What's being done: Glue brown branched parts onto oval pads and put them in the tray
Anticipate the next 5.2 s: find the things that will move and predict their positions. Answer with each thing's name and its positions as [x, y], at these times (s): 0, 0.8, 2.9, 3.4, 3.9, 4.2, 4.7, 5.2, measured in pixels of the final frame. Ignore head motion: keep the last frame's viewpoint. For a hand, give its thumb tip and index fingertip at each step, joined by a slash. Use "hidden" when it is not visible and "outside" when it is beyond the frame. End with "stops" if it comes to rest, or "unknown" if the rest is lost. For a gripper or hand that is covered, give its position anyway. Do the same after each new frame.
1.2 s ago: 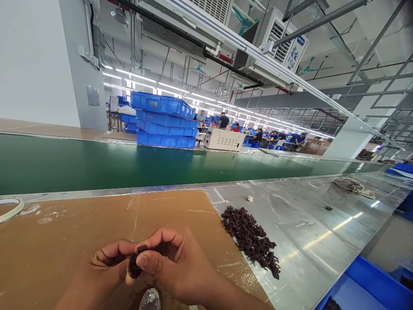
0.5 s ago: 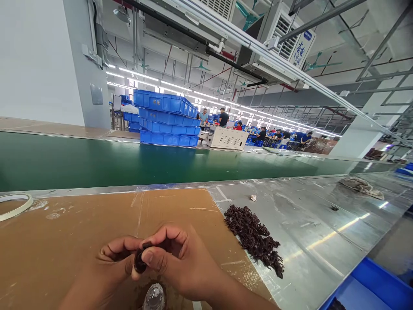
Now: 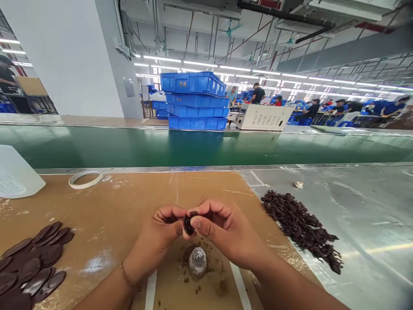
brown oval pad with branched part: [189, 223] [198, 219] hidden hidden hidden hidden hidden hidden
brown oval pad: hidden hidden hidden [156, 180] [165, 192] [161, 200] [164, 193] [165, 194]
brown branched part: hidden hidden hidden hidden hidden [256, 209] [220, 197] [208, 228]
left hand: [196, 221]/[190, 221] [197, 228]/[201, 214] unknown
right hand: [192, 221]/[193, 224] [195, 213]/[193, 212] unknown

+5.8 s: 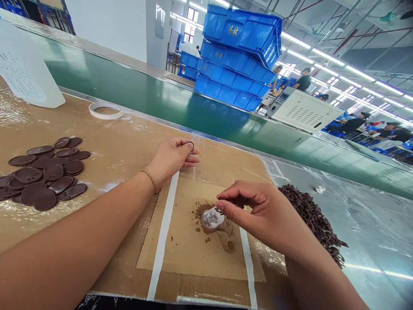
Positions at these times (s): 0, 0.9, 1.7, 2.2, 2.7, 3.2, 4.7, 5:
brown oval pad: [189, 146] [190, 146] [222, 166] [216, 154] [210, 151] [231, 169] [247, 180] [246, 179]
brown branched part: [219, 209] [216, 210] [251, 190] [234, 203] [212, 212] [267, 177] [256, 183] [253, 182]
left hand: [195, 144]/[195, 147] [194, 144]/[195, 147] [226, 168]/[229, 154] [224, 161]/[221, 146] [220, 156]/[216, 143] [236, 175]/[238, 157] [252, 183]/[255, 171] [255, 183]/[256, 169]
right hand: [218, 203]/[216, 207] [218, 207]/[216, 212] [256, 180]/[248, 182] [238, 195]/[231, 200] [219, 208]/[210, 213] [279, 168]/[270, 168] [257, 181]/[258, 178] [256, 182]/[257, 182]

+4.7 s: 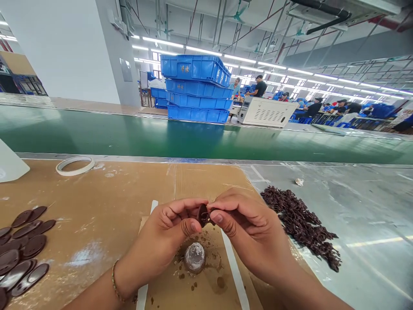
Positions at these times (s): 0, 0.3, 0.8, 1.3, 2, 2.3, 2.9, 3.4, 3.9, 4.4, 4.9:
brown oval pad: [203, 215] [202, 216] [199, 219] [185, 217] [186, 220] [189, 221] stops
brown branched part: [210, 217] [207, 217] [205, 219] [189, 217] [191, 220] [193, 221] stops
left hand: [206, 219]/[209, 203] [209, 218]/[210, 201] [207, 216]/[205, 215] [195, 208]/[190, 211] [193, 207]/[187, 211] [198, 209]/[189, 210] [199, 211]/[190, 216] stops
right hand: [213, 213]/[209, 213] [211, 216]/[209, 217] [205, 214]/[208, 219] [190, 206]/[194, 217] [201, 214]/[203, 218] [200, 217]/[204, 220] [201, 215]/[202, 221] [203, 217]/[203, 221] [200, 215]/[203, 222] [198, 213]/[201, 224] [201, 211]/[204, 223]

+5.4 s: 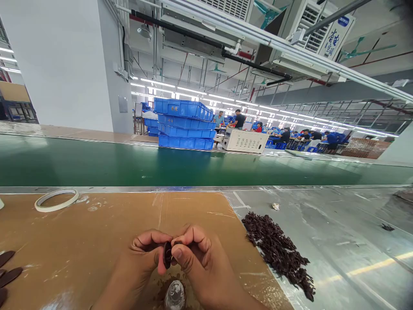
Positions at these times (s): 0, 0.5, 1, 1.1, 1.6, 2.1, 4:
brown oval pad: [167, 255] [166, 256] [168, 252] [166, 253] [172, 249] [178, 239] outside
brown branched part: [172, 254] [170, 254] [171, 252] [170, 253] [174, 248] [181, 238] outside
left hand: [176, 241]/[166, 248] [177, 242]/[169, 245] [176, 246]/[168, 246] [175, 244]/[168, 243] [176, 246]/[177, 239] [176, 247]/[184, 236] unknown
right hand: [175, 247]/[178, 256] [175, 247]/[179, 254] [171, 247]/[178, 256] [172, 242]/[178, 253] [175, 235]/[176, 242] [190, 219]/[182, 225] outside

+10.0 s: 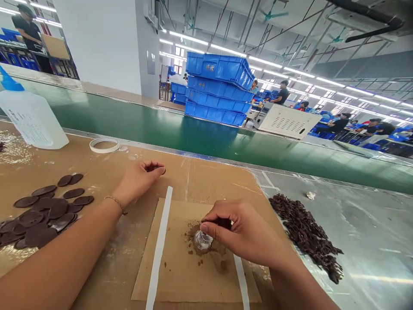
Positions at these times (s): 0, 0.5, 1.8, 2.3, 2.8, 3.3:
brown oval pad: [154, 168] [151, 166] [207, 195] stops
brown branched part: [204, 229] [204, 229] [218, 189] [214, 193] [214, 196] [209, 196]
left hand: [169, 169]/[165, 169] [166, 166]/[161, 164] [211, 204]/[215, 186] [207, 203]/[209, 184] [206, 203]/[210, 188] [207, 201]/[211, 188]
right hand: [203, 226]/[204, 234] [203, 226]/[205, 235] [223, 182]/[217, 190] [219, 186]/[214, 191] [214, 191]/[211, 195] [210, 193]/[206, 198]

